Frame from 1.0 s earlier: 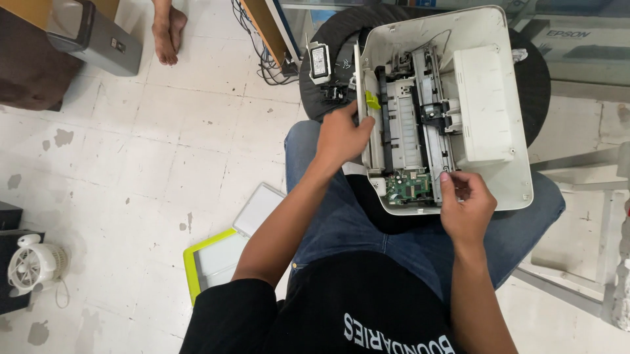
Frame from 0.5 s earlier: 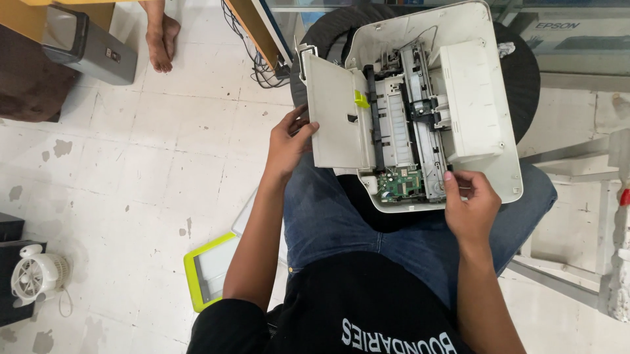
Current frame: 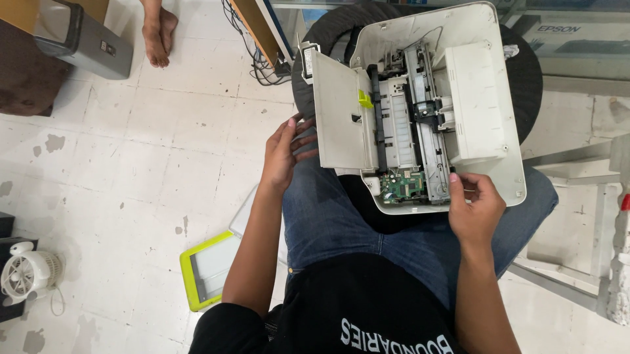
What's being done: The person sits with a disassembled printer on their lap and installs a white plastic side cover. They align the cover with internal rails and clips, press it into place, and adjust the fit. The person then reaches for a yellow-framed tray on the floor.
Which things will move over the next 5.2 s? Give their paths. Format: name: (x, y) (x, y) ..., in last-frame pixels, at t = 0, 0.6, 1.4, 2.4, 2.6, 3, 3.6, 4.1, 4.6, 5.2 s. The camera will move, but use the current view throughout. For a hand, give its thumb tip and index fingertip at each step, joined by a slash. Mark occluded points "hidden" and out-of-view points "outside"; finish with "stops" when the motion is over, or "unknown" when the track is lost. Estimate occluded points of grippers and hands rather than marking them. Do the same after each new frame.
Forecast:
disassembled white printer: (436, 110) (436, 110) (437, 111) (432, 113) (432, 114) (428, 113) (407, 109) (332, 147) (319, 146) (329, 139)
white hinged printer cover: (340, 112) (339, 112) (354, 101) (360, 113) (361, 109) (361, 107) (351, 123) stops
flat white scanner lid: (246, 216) (246, 216) (246, 216) (246, 216) (246, 216) (246, 216) (246, 216) (246, 216) (252, 226) (251, 204)
left hand: (293, 120)/(302, 116) (332, 123)/(326, 113) (360, 127)/(345, 100) (364, 132)/(354, 118) (362, 124)/(354, 110) (355, 123)/(349, 111) (252, 193)/(257, 189) (273, 258)/(275, 267) (272, 260)/(276, 268) (262, 224)/(261, 230)
right hand: (454, 175)/(460, 176) (450, 173)/(455, 176) (446, 173)/(452, 176) (502, 158)/(527, 152) (495, 165)/(506, 159) (487, 165)/(507, 160) (467, 147)/(497, 137) (307, 168)/(320, 148) (310, 161)/(316, 150) (312, 160)/(319, 149)

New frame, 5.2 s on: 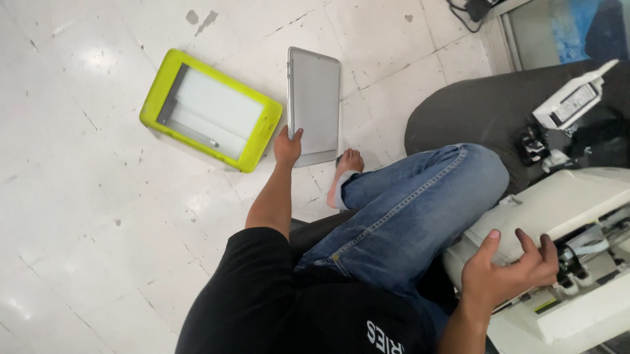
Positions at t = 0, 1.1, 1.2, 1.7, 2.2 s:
disassembled white printer: (556, 258) (517, 255) (517, 250) (525, 235) (539, 247)
flat white scanner lid: (314, 106) (331, 99) stops
yellow-framed scanner tray: (211, 110) (211, 110) (211, 110) (217, 101) (212, 91)
left hand: (300, 130)/(288, 129) (240, 169)/(238, 177) (236, 172)/(236, 185) (244, 143)/(252, 157) (236, 121)/(244, 138)
right hand: (498, 233)/(519, 235) (488, 247)/(501, 252) (492, 247)/(505, 252) (501, 239)/(514, 250) (504, 248)/(519, 251)

